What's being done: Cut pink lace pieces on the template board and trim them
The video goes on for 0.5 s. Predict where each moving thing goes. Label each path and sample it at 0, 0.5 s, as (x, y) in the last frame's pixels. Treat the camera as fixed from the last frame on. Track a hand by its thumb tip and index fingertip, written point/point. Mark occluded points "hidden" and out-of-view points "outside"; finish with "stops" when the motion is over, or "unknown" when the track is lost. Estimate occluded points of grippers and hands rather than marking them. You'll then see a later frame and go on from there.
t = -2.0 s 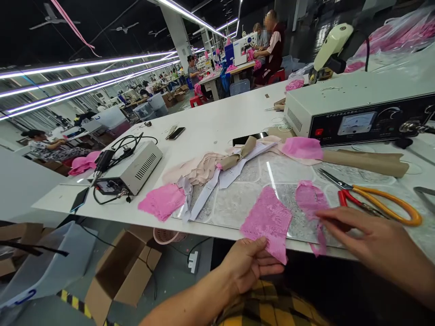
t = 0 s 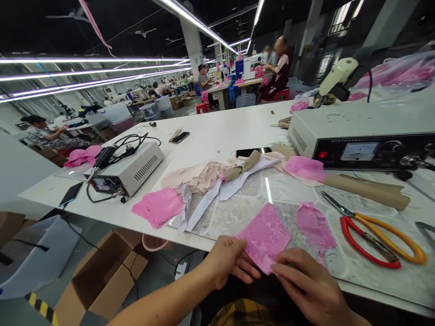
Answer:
large pink lace piece: (264, 236) (260, 227)
left hand: (253, 235)/(257, 260) (249, 218)/(237, 233)
right hand: (285, 269)/(272, 269) (307, 247)/(292, 239)

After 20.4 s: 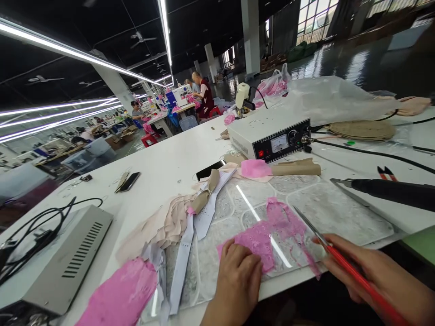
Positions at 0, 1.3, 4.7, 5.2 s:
red and orange handled scissors: (338, 257) (312, 202) hidden (314, 202)
large pink lace piece: (253, 245) (248, 254) stops
left hand: (256, 262)/(264, 263) (229, 273)/(236, 255) unknown
right hand: (318, 258)/(311, 253) (308, 202)/(302, 190) unknown

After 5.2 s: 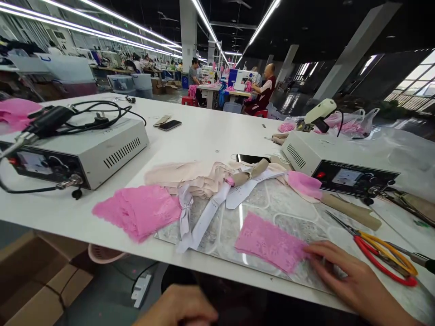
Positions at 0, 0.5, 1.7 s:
left hand: (210, 312)/(218, 320) (244, 244)/(243, 246) (246, 230)/(251, 236)
right hand: (315, 262)/(304, 254) (299, 260)/(288, 262) (293, 259)/(288, 254)

